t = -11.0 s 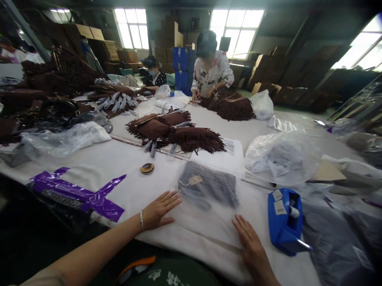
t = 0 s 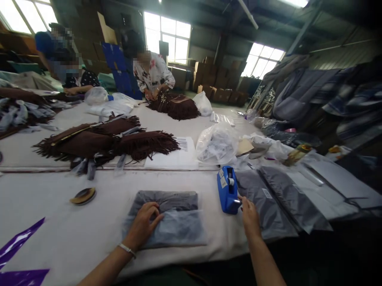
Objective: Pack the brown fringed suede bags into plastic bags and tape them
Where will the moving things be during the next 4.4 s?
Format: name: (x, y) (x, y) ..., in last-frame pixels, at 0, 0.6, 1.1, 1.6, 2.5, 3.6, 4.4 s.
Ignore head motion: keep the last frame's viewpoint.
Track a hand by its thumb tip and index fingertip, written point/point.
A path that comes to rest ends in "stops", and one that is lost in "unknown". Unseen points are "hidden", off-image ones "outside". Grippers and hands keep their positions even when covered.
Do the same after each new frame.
strip of clear tape: (236, 201) (238, 196) (234, 205) (173, 202) hidden hidden hidden
left hand: (162, 216)/(158, 217) (162, 216)/(158, 217) (159, 218)/(157, 218) (158, 218)/(155, 219) (130, 224)/(131, 221) (140, 210)/(142, 197) (135, 210)/(134, 208)

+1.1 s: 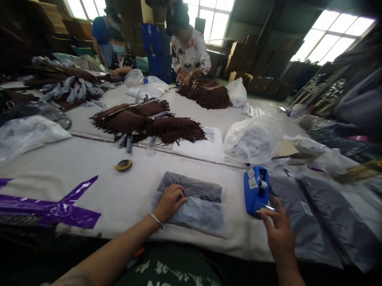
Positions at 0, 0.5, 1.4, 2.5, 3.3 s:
strip of clear tape: (268, 208) (199, 188) hidden hidden hidden
left hand: (185, 199)/(183, 199) (184, 199)/(182, 199) (161, 197)/(162, 195) (169, 188)/(172, 177) (164, 187)/(163, 184)
right hand: (260, 211)/(270, 200) (206, 194)/(203, 174) (163, 197)/(168, 199) (195, 182)/(196, 170) (222, 199)/(220, 193)

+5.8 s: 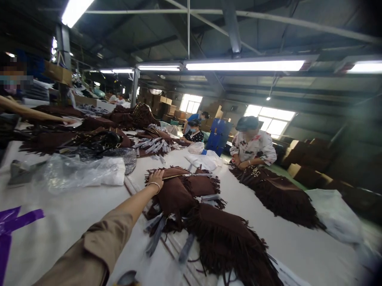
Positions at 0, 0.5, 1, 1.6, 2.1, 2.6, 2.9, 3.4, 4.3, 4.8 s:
brown fringed suede bag: (173, 193) (175, 191) outside hidden hidden hidden hidden hidden hidden hidden
left hand: (162, 181)/(164, 171) (172, 164)/(169, 166) outside/(201, 285) unknown

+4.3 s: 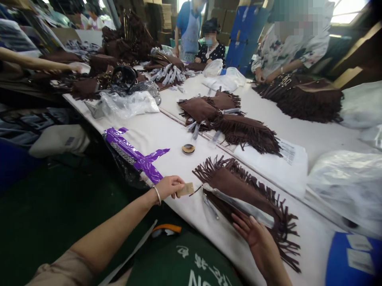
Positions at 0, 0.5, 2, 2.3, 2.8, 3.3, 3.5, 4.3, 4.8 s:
brown fringed suede bag: (246, 203) (251, 211) (249, 204) (249, 207) (250, 209) (244, 209) (245, 211) (253, 212) (256, 211)
left hand: (186, 186)/(185, 187) (210, 227)/(203, 225) (238, 246)/(240, 239) (200, 203)/(202, 203) (207, 210)/(209, 211) (202, 168)/(219, 174) (207, 169)/(216, 168) (256, 252)/(272, 231) (257, 241)/(276, 241)
right hand: (253, 218)/(247, 213) (231, 212)/(230, 197) (229, 208)/(222, 202) (209, 220)/(218, 197) (232, 210)/(222, 192) (235, 228)/(220, 203) (225, 225)/(217, 206) outside/(295, 279) (323, 274)/(296, 253)

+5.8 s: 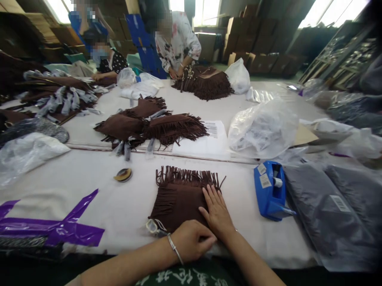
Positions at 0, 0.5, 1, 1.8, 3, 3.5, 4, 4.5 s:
brown fringed suede bag: (185, 205) (190, 207) (191, 200) (195, 200) (183, 208) (186, 203) (189, 197) (191, 201)
left hand: (215, 240)/(217, 245) (146, 186)/(150, 190) (176, 167)/(180, 177) (180, 208)/(195, 191) (177, 208)/(183, 193) unknown
right hand: (202, 206)/(205, 188) (246, 193)/(236, 191) (207, 169)/(200, 178) (198, 217)/(190, 199) (208, 203)/(202, 192) unknown

